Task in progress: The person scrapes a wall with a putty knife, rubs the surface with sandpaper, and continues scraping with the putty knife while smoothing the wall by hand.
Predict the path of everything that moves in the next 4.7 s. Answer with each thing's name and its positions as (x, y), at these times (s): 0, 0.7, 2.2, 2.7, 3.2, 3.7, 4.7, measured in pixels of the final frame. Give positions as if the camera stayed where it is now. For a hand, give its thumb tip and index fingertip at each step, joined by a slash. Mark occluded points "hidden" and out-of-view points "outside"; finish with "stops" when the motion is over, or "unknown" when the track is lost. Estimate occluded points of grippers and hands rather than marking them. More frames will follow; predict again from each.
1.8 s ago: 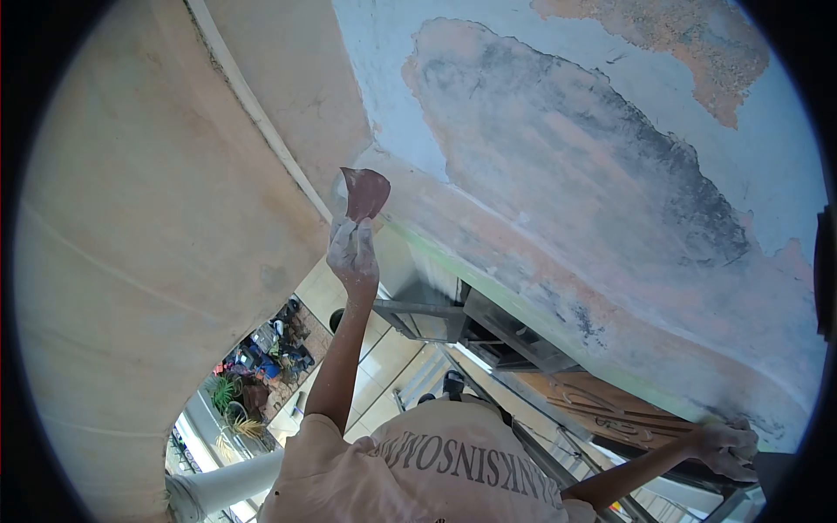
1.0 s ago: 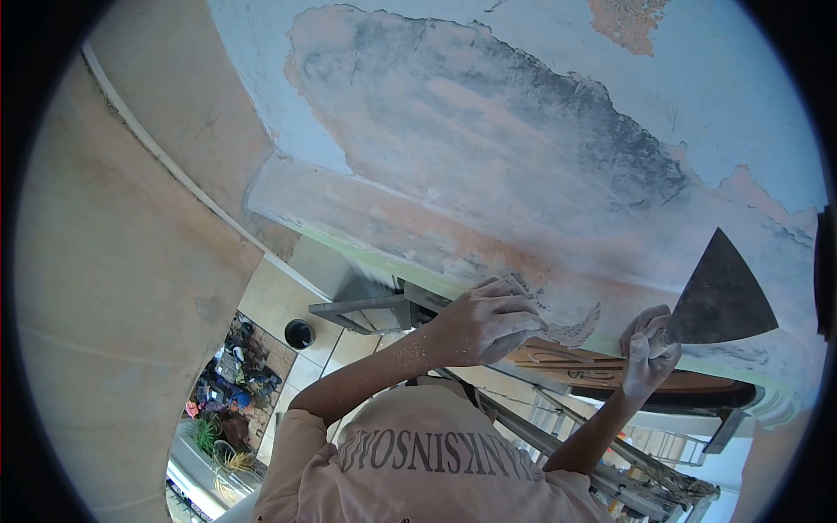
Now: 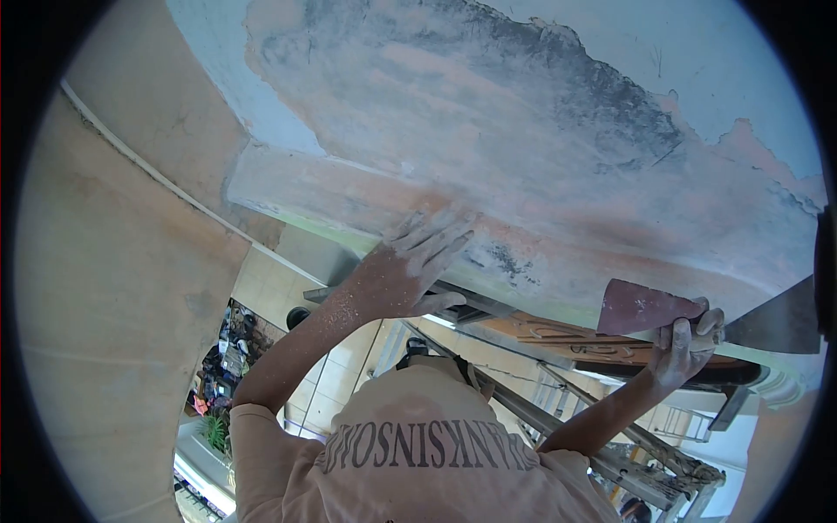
metal putty knife: (774, 326) (776, 318) (772, 312) (769, 315) (759, 312) (754, 317) (759, 311)
left hand: (459, 300)/(466, 236) (514, 324)/(533, 267) (513, 328)/(533, 288) (506, 338)/(531, 295) (441, 299)/(454, 248) (374, 251)/(365, 192) (337, 241)/(336, 197)

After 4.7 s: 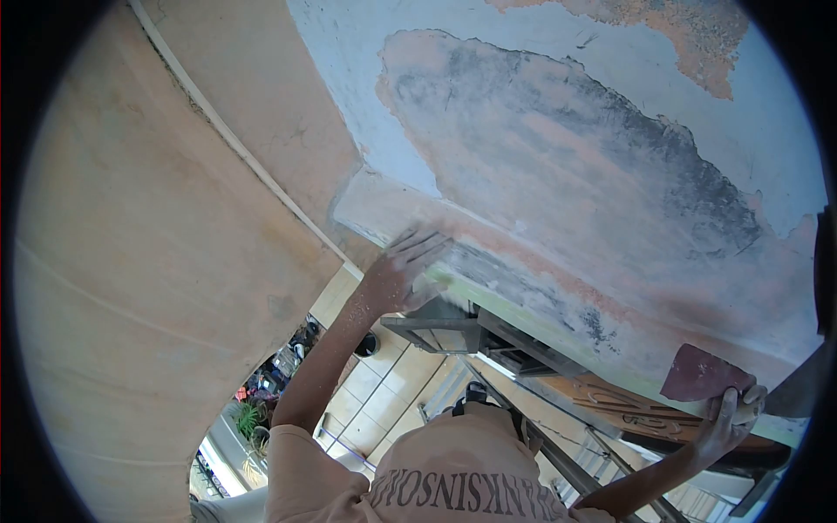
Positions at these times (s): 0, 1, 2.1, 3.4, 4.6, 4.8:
left hand: (443, 283)/(449, 241) (451, 264)/(442, 220) (420, 280)/(421, 237) (354, 250)/(335, 219) (367, 245)/(339, 222) (410, 276)/(389, 238)

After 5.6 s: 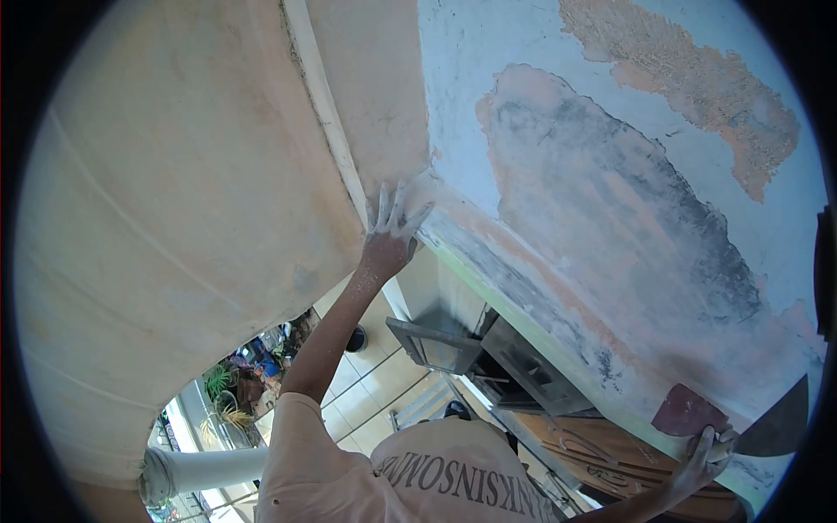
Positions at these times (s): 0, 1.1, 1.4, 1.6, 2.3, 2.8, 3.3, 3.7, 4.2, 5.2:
left hand: (413, 236)/(431, 203) (421, 237)/(461, 211) (431, 239)/(476, 220) (426, 226)/(469, 207) (421, 214)/(462, 195) (421, 217)/(462, 205) (398, 209)/(436, 192) (397, 237)/(430, 187) (445, 242)/(400, 216) (421, 227)/(389, 213)

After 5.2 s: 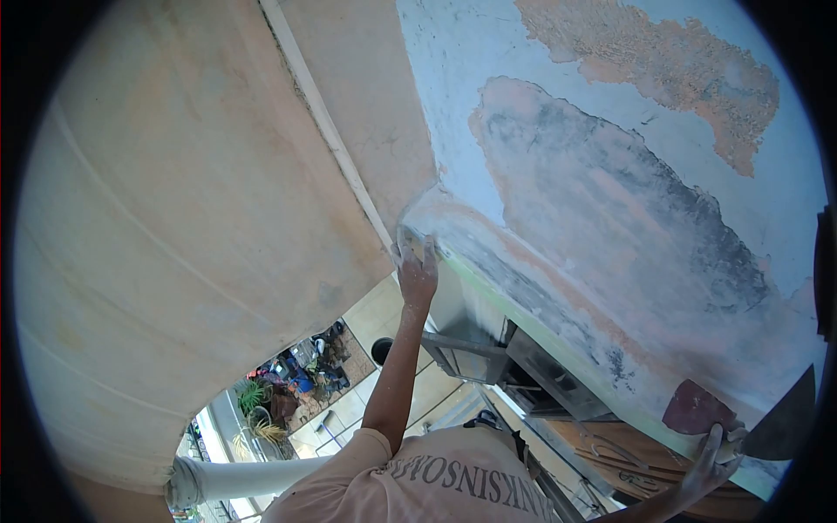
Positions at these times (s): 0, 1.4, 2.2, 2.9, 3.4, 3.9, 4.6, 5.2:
metal putty knife: (779, 429) (784, 434) (784, 416) (787, 411) (779, 426) (771, 432) (767, 434) (772, 438)
left hand: (432, 240)/(402, 229) (455, 227)/(411, 213) (467, 226)/(425, 204) (475, 225)/(430, 205) (464, 260)/(462, 226) (444, 238)/(444, 206) (432, 238)/(427, 216) (461, 251)/(463, 226)
right hand: (717, 431)/(726, 435) (719, 425)/(712, 457) (718, 420)/(713, 448) (717, 421)/(714, 448) (714, 423)/(713, 450) (716, 414)/(719, 439) (716, 413)/(719, 439) (715, 423)/(717, 443)

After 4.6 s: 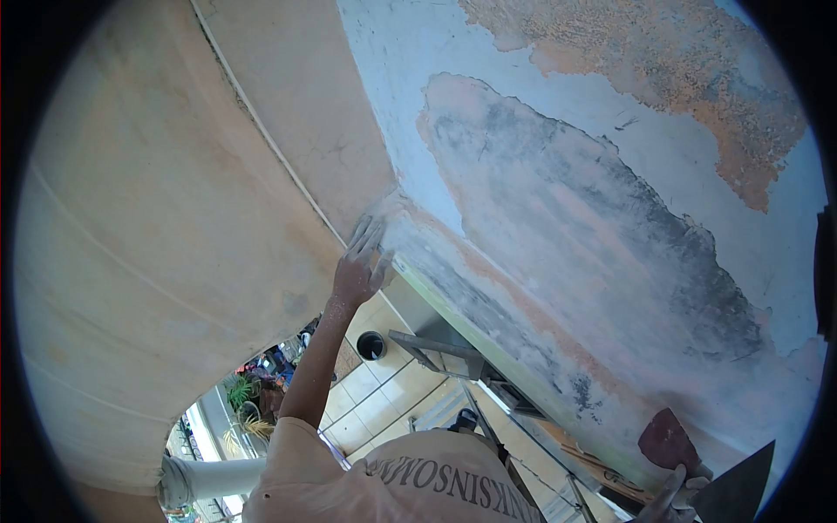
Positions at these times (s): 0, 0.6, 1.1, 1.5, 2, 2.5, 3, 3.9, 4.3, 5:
dark red sandpaper piece: (667, 442) (669, 443) (674, 437) (680, 430) (679, 433) (676, 447) (674, 440) (625, 422) (455, 259) (440, 244)
metal putty knife: (736, 492) (742, 495) (752, 476) (762, 458) (763, 459) hidden hidden (741, 457) (748, 453) (724, 423)
left hand: (387, 250)/(382, 226) (416, 265)/(418, 238) (435, 304)/(443, 273) (441, 312)/(445, 276) (428, 277)/(410, 245) (530, 447)/(561, 421) (550, 444)/(573, 433) (568, 442)/(586, 431) (415, 282)/(431, 266) (523, 370)/(542, 356)
right hand: (684, 462)/(685, 488) (682, 471)/(683, 488) (692, 464)/(696, 473) (692, 459)/(696, 471) (692, 461)/(699, 471) (692, 472)/(701, 484) (687, 468)/(695, 480) (662, 466)/(677, 473) (667, 466)/(677, 471) (670, 480)/(670, 467)

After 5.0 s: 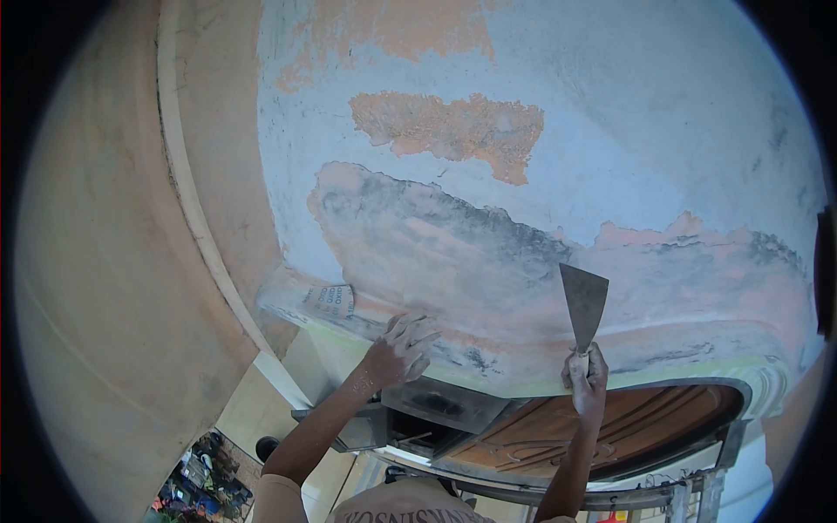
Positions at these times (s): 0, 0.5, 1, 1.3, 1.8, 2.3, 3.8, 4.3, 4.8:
metal putty knife: (583, 305) (580, 301) (577, 300) (563, 304) (548, 319) (523, 323) (535, 307) (535, 311) (527, 315)
left hand: (425, 354)/(434, 336) (470, 234)/(464, 188) (485, 181)/(456, 123) (484, 182)/(457, 124) (482, 186)/(457, 127) (481, 189)/(458, 132) (436, 250)/(454, 211) (456, 229)/(470, 181) (510, 177)/(529, 113)
right hand: (575, 355)/(570, 353) (581, 350)/(568, 351) (577, 351)/(564, 352) (566, 350)/(557, 350) (554, 357)/(553, 353) (538, 365)/(549, 350) (553, 361)/(558, 346) (551, 364)/(556, 349) (541, 362)/(551, 347)

